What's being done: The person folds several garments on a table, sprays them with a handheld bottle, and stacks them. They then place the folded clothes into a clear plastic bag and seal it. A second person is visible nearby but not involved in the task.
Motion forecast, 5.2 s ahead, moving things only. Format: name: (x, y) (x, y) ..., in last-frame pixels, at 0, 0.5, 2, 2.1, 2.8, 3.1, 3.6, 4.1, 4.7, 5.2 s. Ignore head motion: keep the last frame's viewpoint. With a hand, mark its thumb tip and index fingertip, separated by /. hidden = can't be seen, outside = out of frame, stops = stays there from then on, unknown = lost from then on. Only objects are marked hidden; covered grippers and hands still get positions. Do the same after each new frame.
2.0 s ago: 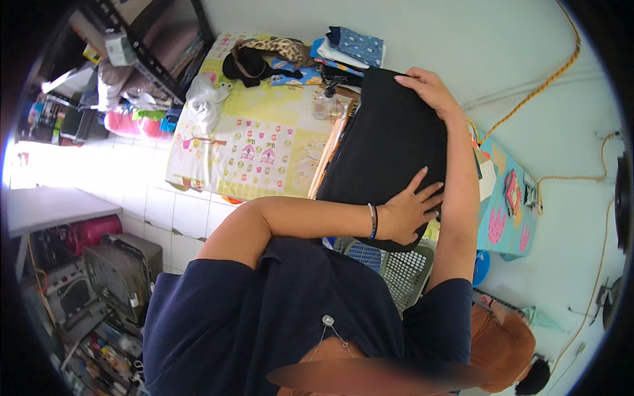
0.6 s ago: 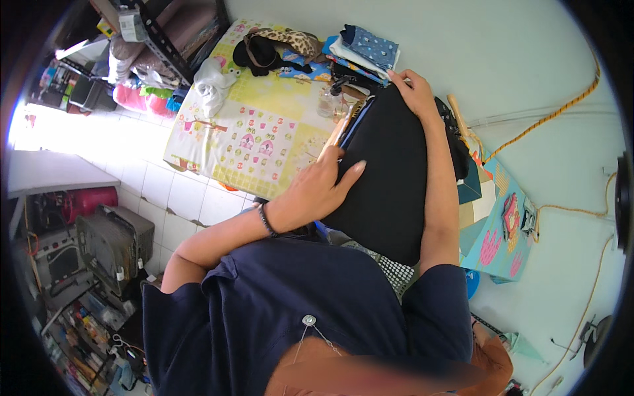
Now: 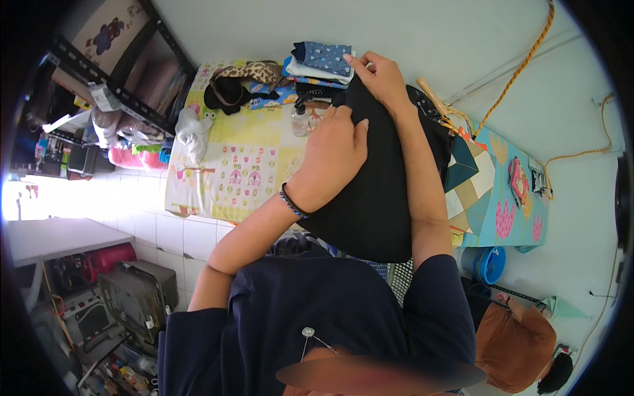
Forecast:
left hand: (362, 125)/(344, 115) (331, 131)/(323, 97) (418, 160)/(424, 121) (422, 161)/(425, 120) (160, 269)/(156, 261) (137, 328)/(136, 326) (136, 337)/(136, 337) (149, 343)/(151, 343) (165, 345)/(165, 351) (164, 348)/(161, 351)
right hand: (348, 61)/(361, 69) (422, 61)/(420, 57) (357, 208)/(379, 186) (364, 212)/(383, 186) (140, 231)/(135, 229) (123, 322)/(123, 322) (119, 321)/(121, 320) (124, 325)/(125, 326) (132, 322)/(131, 321) (131, 322)/(130, 321)

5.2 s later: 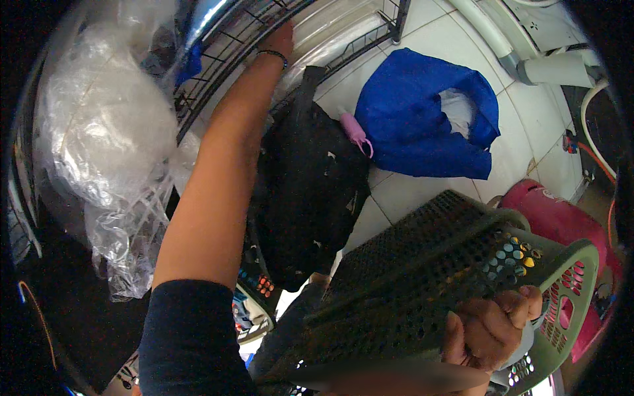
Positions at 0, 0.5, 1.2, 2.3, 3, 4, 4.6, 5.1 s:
pack of plastic bags with blue label: (329, 32) (340, 41) (372, 58) outside outside outside outside outside
larger pack of clear plastic bags: hidden (346, 52) (374, 97) hidden hidden outside outside outside
left hand: (286, 33)/(284, 15) (301, 76)/(298, 55) (305, 53)/(319, 58) unknown
right hand: (450, 313)/(457, 315) (356, 34)/(397, 60) (381, 70)/(392, 63) unknown

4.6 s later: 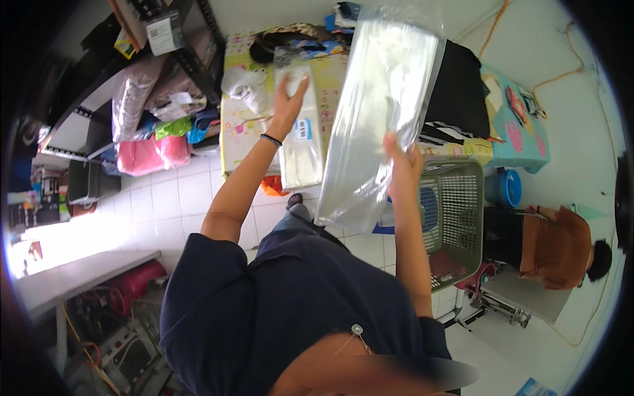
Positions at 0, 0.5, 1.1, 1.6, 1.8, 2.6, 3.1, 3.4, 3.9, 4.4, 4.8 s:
pack of plastic bags with blue label: (299, 127) (309, 156) stops
larger pack of clear plastic bags: (381, 119) (281, 104) (277, 139) stops
single clear plastic bag: hidden hidden hidden (339, 139) (342, 139) (447, 122) (337, 122) (361, 135) (305, 107) (312, 109) (312, 109)
left hand: (311, 86)/(286, 76) (251, 107)/(258, 80) (280, 123)/(286, 116) (285, 123)/(282, 110) (299, 136)/(289, 111) (301, 118)/(290, 100) (299, 114)/(266, 101) (304, 101)/(312, 103) (301, 110)/(272, 102) (406, 215)/(394, 206) (400, 214)/(392, 207)
right hand: (389, 137)/(391, 130) (385, 71)/(406, 58) (363, 135)/(358, 132) (346, 137)/(350, 134) (360, 136)/(366, 133) (492, 175)/(499, 172) (374, 151)/(376, 149) (396, 158)/(394, 150) (458, 287)/(459, 286) (446, 281)/(441, 275) (439, 284)/(438, 282)

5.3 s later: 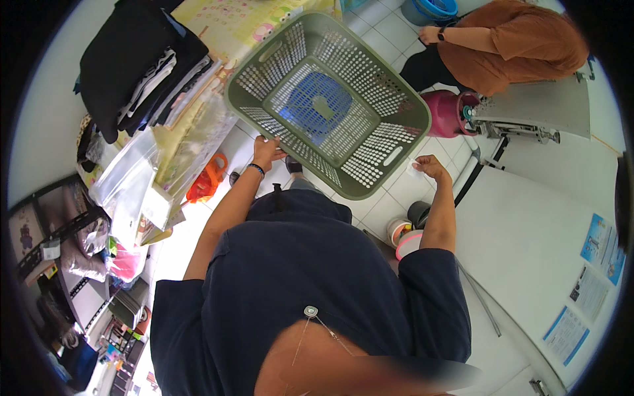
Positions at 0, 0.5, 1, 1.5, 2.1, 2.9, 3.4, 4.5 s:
empty green laundry basket: (328, 106) (327, 109) (329, 103) (329, 101) (328, 101) (315, 93) (315, 93) (323, 104)
small white paper tag: (415, 170) (401, 174) (410, 168) (276, 36) (274, 44) (279, 81) (281, 60) (265, 44)
left hand: (279, 136)/(272, 136) (275, 135)/(268, 133) (282, 135)/(273, 133) (291, 133)/(279, 134) (295, 137)/(276, 137) (259, 69)/(266, 69) (258, 38)/(243, 28) (278, 121)/(258, 117)
right hand: (411, 167)/(412, 163) (396, 162)/(395, 157) (396, 153)/(398, 153) (267, 25)/(266, 25) (263, 32)/(265, 35) (273, 77)/(270, 73) (275, 47)/(277, 51) (387, 163)/(394, 156)

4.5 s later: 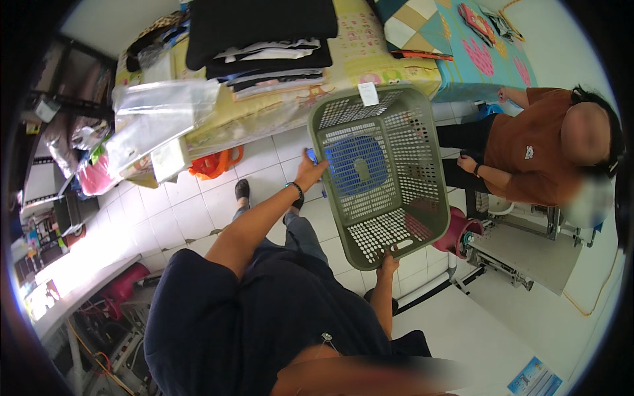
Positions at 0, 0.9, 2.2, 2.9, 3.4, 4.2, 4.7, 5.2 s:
empty green laundry basket: (376, 176) (190, 235) (81, 242) (47, 223) (53, 211) (65, 213) stops
left hand: (326, 162)/(311, 146) (206, 288)/(198, 272) (84, 281)/(86, 285) (83, 276)/(82, 275) (73, 256)/(72, 253) (81, 230)/(80, 225) (107, 246)/(108, 241) (129, 213)/(132, 206)
right hand: (386, 248)/(393, 245) (309, 268)/(316, 245) (96, 236)/(97, 219) (59, 223)/(59, 218) (60, 211)/(62, 205) (95, 231)/(98, 232) (104, 221)/(108, 218) (175, 266)/(182, 260)

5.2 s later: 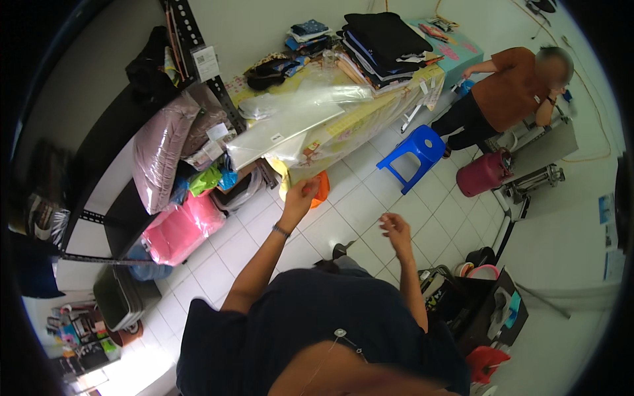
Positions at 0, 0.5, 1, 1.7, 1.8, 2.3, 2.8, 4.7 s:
single clear plastic bag: (307, 101) (307, 101) (308, 109) (337, 114) (340, 113) (357, 114) (377, 115) (421, 84)
left hand: (313, 190)/(314, 183) (327, 137)/(325, 130) (325, 117)/(321, 106) (331, 106)/(327, 107) (335, 104)/(331, 105) (346, 110)/(340, 101) (355, 109)/(353, 109) (429, 14)/(421, 25)
right hand: (382, 218)/(382, 216) (414, 172)/(411, 172) (363, 106)/(361, 102) (384, 93)/(382, 93) (387, 93)/(385, 92) (390, 84)/(388, 85) (405, 92)/(405, 92) (453, 33)/(448, 37)

